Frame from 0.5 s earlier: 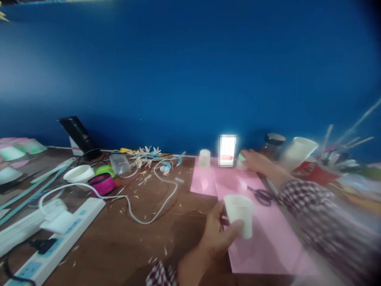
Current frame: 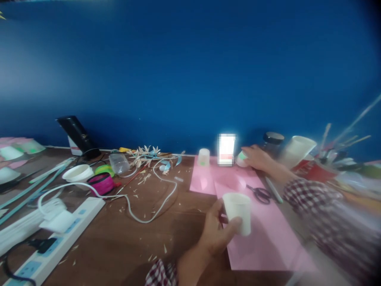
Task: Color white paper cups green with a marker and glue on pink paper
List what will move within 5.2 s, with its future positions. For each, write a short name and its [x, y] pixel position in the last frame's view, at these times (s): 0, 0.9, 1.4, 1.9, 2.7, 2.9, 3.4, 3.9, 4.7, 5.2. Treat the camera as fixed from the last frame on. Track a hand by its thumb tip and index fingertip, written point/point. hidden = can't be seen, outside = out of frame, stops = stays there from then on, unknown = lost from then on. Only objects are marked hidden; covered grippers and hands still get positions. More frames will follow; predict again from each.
white paper cup: [238, 212] [237, 212] [237, 212] [228, 203] [242, 212] [243, 211] [239, 207] [236, 204] [212, 185] [197, 176]
left hand: [241, 219]/[236, 201] [241, 218]/[236, 202] [241, 218]/[237, 201] [229, 205]/[223, 191] [236, 211]/[231, 198] [239, 216]/[241, 207] [243, 219]/[243, 206] [236, 211]/[240, 204] [212, 190]/[213, 187] [200, 183]/[199, 179]
right hand: [246, 158]/[241, 148] [248, 158]/[241, 149] [250, 157]/[240, 149] [243, 165]/[239, 156] [252, 215]/[246, 193] [252, 206]/[250, 190] [246, 207]/[244, 189] [244, 207]/[241, 190] [282, 200]/[272, 183] [314, 181]/[307, 179]

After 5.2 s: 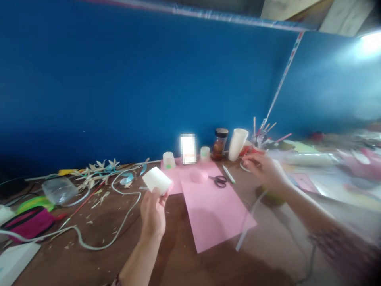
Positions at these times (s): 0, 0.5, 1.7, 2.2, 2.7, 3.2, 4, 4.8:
white paper cup: [157, 181] [173, 184] [187, 193] [190, 194] stops
white marker with green end: [229, 174] hidden [222, 197] stops
left hand: [160, 187]/[160, 183] [171, 191]/[172, 185] [184, 197]/[188, 195] [188, 199]/[192, 195] [188, 199]/[189, 188] stops

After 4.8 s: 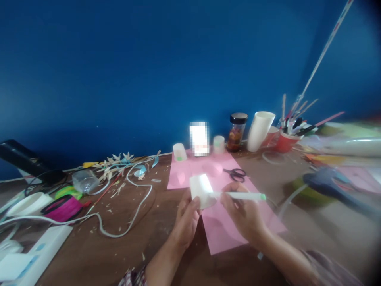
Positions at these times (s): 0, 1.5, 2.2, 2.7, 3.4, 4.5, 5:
left hand: [198, 196]/[199, 182] [196, 194]/[204, 186] [195, 192]/[204, 187] [193, 191]/[203, 186] [192, 190]/[201, 184] [191, 190]/[200, 185] [196, 192]/[208, 188]

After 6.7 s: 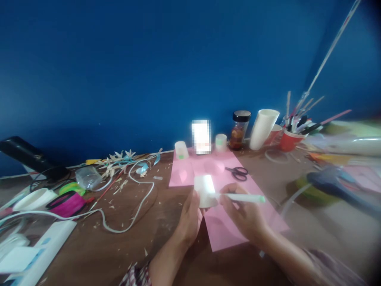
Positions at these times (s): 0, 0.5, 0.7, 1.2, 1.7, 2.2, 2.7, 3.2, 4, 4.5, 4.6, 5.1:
white marker with green end: [240, 197] [240, 197] [240, 197] [239, 199] [238, 199] [249, 195] [244, 200] [239, 202] stops
left hand: [196, 189]/[211, 187] [197, 190]/[210, 188] [197, 190]/[211, 187] [196, 189]/[209, 186] [195, 189]/[207, 186] [189, 185]/[206, 187] [190, 184]/[205, 185] [191, 186]/[206, 184] [192, 187]/[207, 184] [193, 189]/[207, 186] stops
right hand: [223, 194]/[223, 198] [223, 195]/[223, 198] [223, 195]/[223, 199] [223, 198]/[223, 203] [221, 200]/[222, 205] [231, 192]/[231, 192] [226, 196]/[226, 198] [222, 199]/[221, 200] stops

